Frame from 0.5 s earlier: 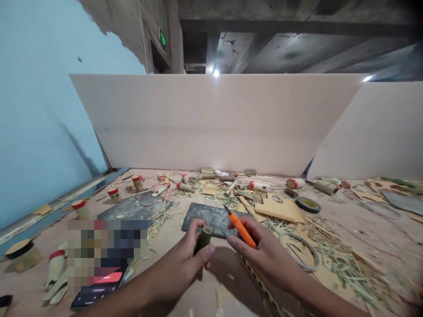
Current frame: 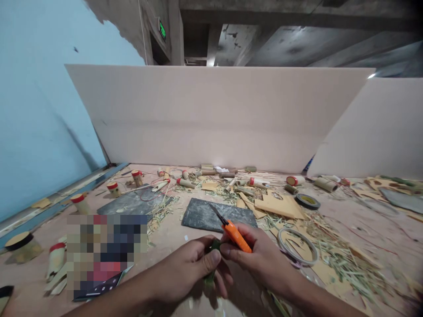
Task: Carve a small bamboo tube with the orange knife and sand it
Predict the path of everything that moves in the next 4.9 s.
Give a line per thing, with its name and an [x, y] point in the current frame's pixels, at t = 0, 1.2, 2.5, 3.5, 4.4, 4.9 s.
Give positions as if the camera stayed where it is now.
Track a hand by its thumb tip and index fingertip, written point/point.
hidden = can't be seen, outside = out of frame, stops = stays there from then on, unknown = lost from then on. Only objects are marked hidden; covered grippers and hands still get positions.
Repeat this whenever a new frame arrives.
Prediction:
small green bamboo tube: [212, 262] [212, 256] [214, 260] [192, 224] [200, 235] [195, 229]
orange utility knife: [235, 235] [241, 231] [241, 233] [250, 228] [222, 249] [232, 219]
left hand: [227, 253]/[231, 259] [217, 235]/[226, 253] [228, 255]/[231, 248] [192, 212]/[198, 214] [223, 245]/[218, 238] [211, 223]/[203, 238]
right hand: [222, 248]/[226, 248] [222, 241]/[221, 232] [221, 242]/[221, 242] [228, 231]/[233, 240] [222, 260]/[210, 229] [231, 228]/[229, 207]

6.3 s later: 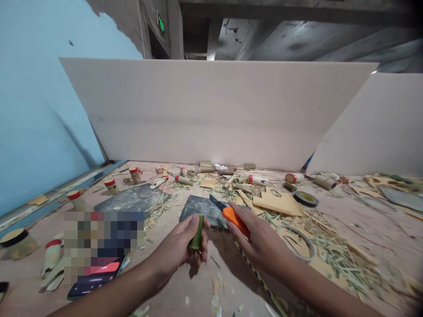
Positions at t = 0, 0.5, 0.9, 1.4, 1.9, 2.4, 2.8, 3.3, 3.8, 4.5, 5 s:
small green bamboo tube: [196, 233] [197, 230] [198, 229] [193, 226] [193, 225] [194, 228] [197, 229] [190, 225] [194, 228] [199, 223] [207, 221]
orange utility knife: [231, 217] [216, 241] [217, 239] [230, 212] [226, 212] [222, 232] [214, 244] [226, 215] [213, 244] [230, 214] [233, 216]
left hand: [202, 213]/[207, 225] [222, 243]/[213, 240] [222, 241]/[214, 238] [211, 223]/[201, 230] [210, 223]/[200, 229] [216, 232]/[208, 233] [219, 238]/[214, 235] [206, 217]/[194, 234] [221, 243]/[220, 237] [203, 217]/[206, 230] [210, 220]/[200, 214]
right hand: [231, 223]/[227, 203] [218, 252]/[206, 225] [218, 251]/[207, 225] [231, 222]/[226, 210] [230, 223]/[227, 228] [223, 240]/[218, 232] [223, 253]/[206, 231] [231, 226]/[221, 205] [221, 254]/[205, 230] [232, 223]/[225, 202] [222, 227]/[223, 223]

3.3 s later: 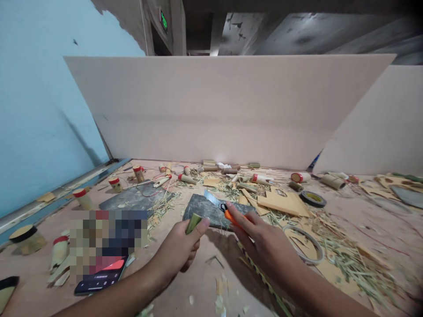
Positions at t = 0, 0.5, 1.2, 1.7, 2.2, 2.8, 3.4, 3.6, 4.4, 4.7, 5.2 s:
small green bamboo tube: [193, 225] [198, 228] [202, 224] [211, 221] [218, 237] [199, 227] [213, 236] [213, 238] [216, 242] [214, 239] [199, 220]
orange utility knife: [230, 215] [217, 245] [234, 215] [237, 216] [237, 217] [229, 229] [232, 226] [231, 228] [235, 224] [236, 223] [241, 218]
left hand: [210, 217]/[197, 234] [225, 245]/[224, 238] [206, 217]/[210, 230] [214, 220]/[204, 214] [223, 236]/[225, 249] [216, 235]/[208, 239] [227, 249]/[225, 237] [227, 257]/[224, 245] [229, 264]/[224, 250] [229, 258]/[224, 247] [212, 228]/[210, 230]
right hand: [235, 226]/[225, 205] [225, 255]/[209, 230] [236, 223]/[229, 202] [226, 227]/[227, 224] [227, 224]/[228, 231] [230, 239]/[222, 218] [221, 242]/[224, 243] [224, 243]/[223, 244] [223, 240]/[226, 241] [222, 237]/[231, 244] [233, 225]/[236, 231]

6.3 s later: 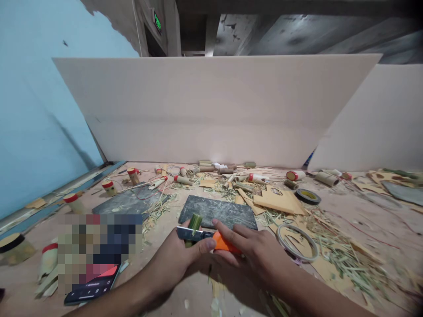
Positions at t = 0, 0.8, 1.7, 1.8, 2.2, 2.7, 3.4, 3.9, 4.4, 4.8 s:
orange utility knife: [220, 241] [222, 232] [232, 215] [228, 220] [218, 243] [237, 209] [218, 244] [237, 210] [230, 223] [222, 244]
left hand: [218, 239]/[215, 234] [215, 235]/[203, 239] [208, 226]/[198, 234] [208, 224]/[200, 233] [215, 243]/[209, 231] [211, 230]/[200, 241] [219, 241]/[217, 232] [209, 229]/[195, 239] [213, 232]/[199, 236] [219, 239]/[211, 236]
right hand: [219, 252]/[211, 223] [222, 243]/[214, 216] [232, 217]/[229, 199] [227, 227]/[221, 205] [218, 254]/[207, 226] [233, 212]/[232, 199] [217, 254]/[207, 226] [236, 213]/[234, 199] [229, 230]/[222, 208] [222, 253]/[209, 226]

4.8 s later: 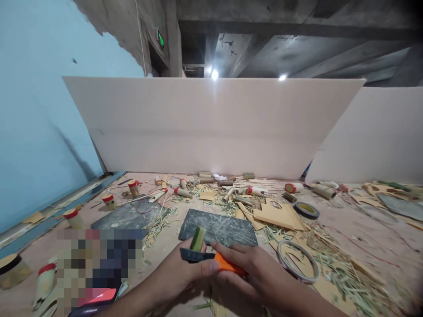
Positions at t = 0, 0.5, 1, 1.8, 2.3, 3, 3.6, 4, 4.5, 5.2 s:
orange utility knife: [223, 263] [218, 255] [238, 227] [230, 238] [228, 238] [218, 264] [217, 260] [240, 221] [221, 253] [234, 223]
left hand: [220, 260]/[212, 255] [219, 248]/[209, 259] [204, 241]/[201, 263] [207, 245]/[200, 257] [207, 248]/[201, 256] [217, 272]/[213, 255] [216, 254]/[206, 258] [209, 245]/[197, 261] [211, 254]/[207, 253] [210, 240]/[201, 256]
right hand: [223, 274]/[210, 244] [216, 267]/[210, 239] [235, 233]/[230, 217] [226, 236]/[233, 254] [226, 245]/[219, 239] [221, 274]/[207, 246] [219, 271]/[208, 245] [240, 225]/[238, 209] [225, 261]/[212, 237] [235, 234]/[231, 215]

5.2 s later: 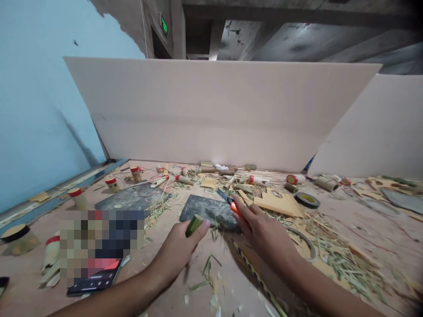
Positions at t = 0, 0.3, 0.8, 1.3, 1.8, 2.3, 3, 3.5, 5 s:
orange utility knife: [235, 208] [230, 218] [230, 221] [229, 223] [221, 236] [216, 246] [218, 234] [218, 242] [223, 222]
left hand: [210, 221]/[201, 236] [207, 220]/[207, 238] [194, 209]/[210, 226] [200, 227]/[204, 218] [215, 239]/[208, 236] [221, 253]/[214, 242] [211, 228]/[204, 236] [221, 241]/[214, 241] [212, 222]/[201, 239]
right hand: [235, 218]/[231, 200] [230, 223]/[224, 205] [230, 226]/[223, 206] [229, 228]/[221, 209] [223, 243]/[212, 221] [218, 256]/[206, 232] [223, 244]/[212, 222] [218, 255]/[207, 229] [228, 234]/[220, 211]

